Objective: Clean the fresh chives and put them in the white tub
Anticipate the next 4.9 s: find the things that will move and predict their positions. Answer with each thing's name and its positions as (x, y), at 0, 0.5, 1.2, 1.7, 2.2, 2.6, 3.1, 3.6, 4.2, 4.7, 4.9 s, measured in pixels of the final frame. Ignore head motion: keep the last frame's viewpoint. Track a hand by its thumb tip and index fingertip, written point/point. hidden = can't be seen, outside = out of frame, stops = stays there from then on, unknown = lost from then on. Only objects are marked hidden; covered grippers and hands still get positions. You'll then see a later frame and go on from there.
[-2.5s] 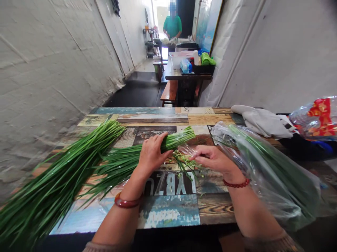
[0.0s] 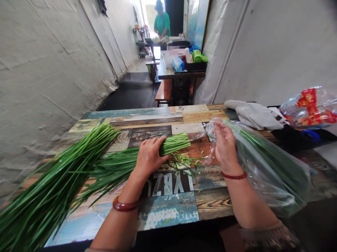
clear plastic wrap strip: (209, 137) (198, 144) (181, 156) (176, 155) (163, 146) (159, 143) (182, 155) (175, 148) (181, 152) (181, 155) (182, 157)
left hand: (169, 153)/(167, 139) (175, 153)/(173, 136) (179, 160)/(182, 154) (177, 154)/(174, 158) (161, 145)/(157, 148) (158, 143)/(156, 145) (179, 159)/(182, 159) (172, 148)/(173, 148) (179, 158)/(182, 154) (179, 156)/(180, 156) (182, 160)/(182, 162)

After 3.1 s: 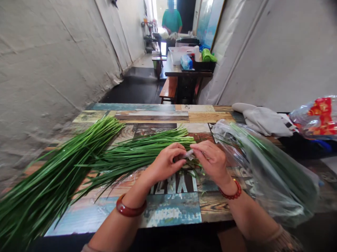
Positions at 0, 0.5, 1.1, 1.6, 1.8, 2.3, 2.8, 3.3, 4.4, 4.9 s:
clear plastic wrap strip: (189, 154) (182, 146) (186, 151) (186, 154) (188, 156) (186, 148) (201, 140) hidden (215, 152) (215, 152)
left hand: (186, 158)/(189, 158) (179, 146)/(180, 147) (187, 157)/(190, 153) (185, 155)/(187, 155) (189, 159)/(189, 162) (185, 151)/(183, 151) (179, 148)/(181, 144) (168, 147)/(163, 130) (158, 146)/(156, 133) (151, 143)/(150, 130)
right hand: (195, 151)/(189, 148) (184, 160)/(177, 152) (192, 149)/(187, 150) (191, 153)/(188, 152) (191, 151)/(192, 150) (188, 154)/(187, 154) (204, 142)/(201, 147) (201, 141)/(200, 135) (184, 163)/(178, 154) (137, 231)/(129, 197)

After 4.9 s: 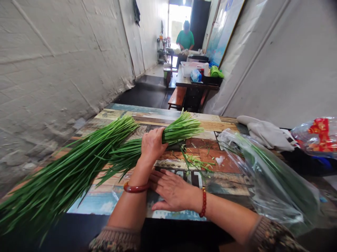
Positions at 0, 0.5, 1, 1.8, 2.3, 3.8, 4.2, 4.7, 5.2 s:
bunch of green chives: (152, 142) (151, 144) (154, 144) (162, 148) (160, 141) (156, 137) stops
pile of chive trimmings: (197, 162) (206, 153) (209, 156) (225, 149) (222, 150) stops
small handful of chive stalks: hidden hidden hidden (164, 180) (165, 155) (172, 150) (172, 152) stops
left hand: (165, 142)/(165, 130) (166, 144)/(167, 133) (167, 145)/(169, 134) (160, 180)/(172, 165) (164, 152)/(169, 146) (191, 147)/(191, 150) (190, 148)/(190, 152) (192, 150)/(192, 153) (190, 148)/(190, 151)
right hand: (150, 215)/(144, 185) (181, 167)/(179, 153) (199, 185)/(191, 172) (211, 138)/(207, 133) (196, 151)/(191, 149) (207, 142)/(205, 142) (199, 147)/(200, 140) (198, 149)/(202, 136) (214, 144)/(214, 135)

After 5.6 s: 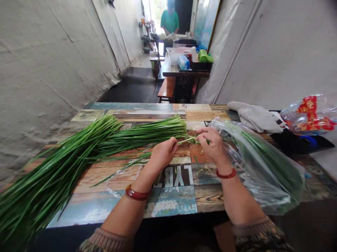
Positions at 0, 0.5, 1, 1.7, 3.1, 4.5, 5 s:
small handful of chive stalks: (158, 152) (157, 153) (154, 153) (157, 153) (146, 154) (152, 148) (152, 149)
left hand: (177, 144)/(176, 146) (180, 145)/(178, 148) (178, 144)/(177, 147) (178, 144)/(178, 147) (170, 139)/(169, 140) (176, 142)/(175, 145) (176, 142)/(175, 145)
right hand: (200, 135)/(196, 140) (186, 143)/(184, 143) (195, 134)/(192, 134) (182, 145)/(180, 143) (191, 133)/(189, 130) (185, 142)/(184, 140) (195, 132)/(194, 138)

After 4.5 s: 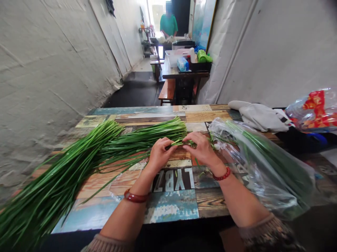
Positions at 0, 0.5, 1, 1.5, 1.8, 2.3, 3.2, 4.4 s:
left hand: (177, 146)/(175, 149) (176, 146)/(175, 148) (178, 147)/(176, 149) (170, 141)/(170, 144) (165, 139)/(166, 138) (169, 140)/(171, 140) (173, 143)/(175, 142) (175, 146)/(175, 149)
right hand: (185, 145)/(184, 143) (195, 135)/(194, 140) (185, 145)/(183, 147) (195, 133)/(192, 136) (187, 141)/(185, 140) (186, 143)/(184, 142) (188, 142)/(187, 137) (184, 143)/(186, 130)

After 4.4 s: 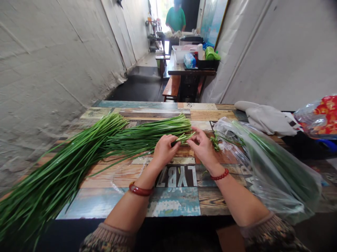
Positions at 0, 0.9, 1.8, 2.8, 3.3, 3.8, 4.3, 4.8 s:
right hand: (189, 140)/(192, 127) (201, 133)/(197, 128) (188, 143)/(185, 143) (187, 142)/(187, 143) (203, 130)/(200, 135) (196, 134)/(197, 139) (199, 143)/(199, 141) (187, 146)/(188, 147)

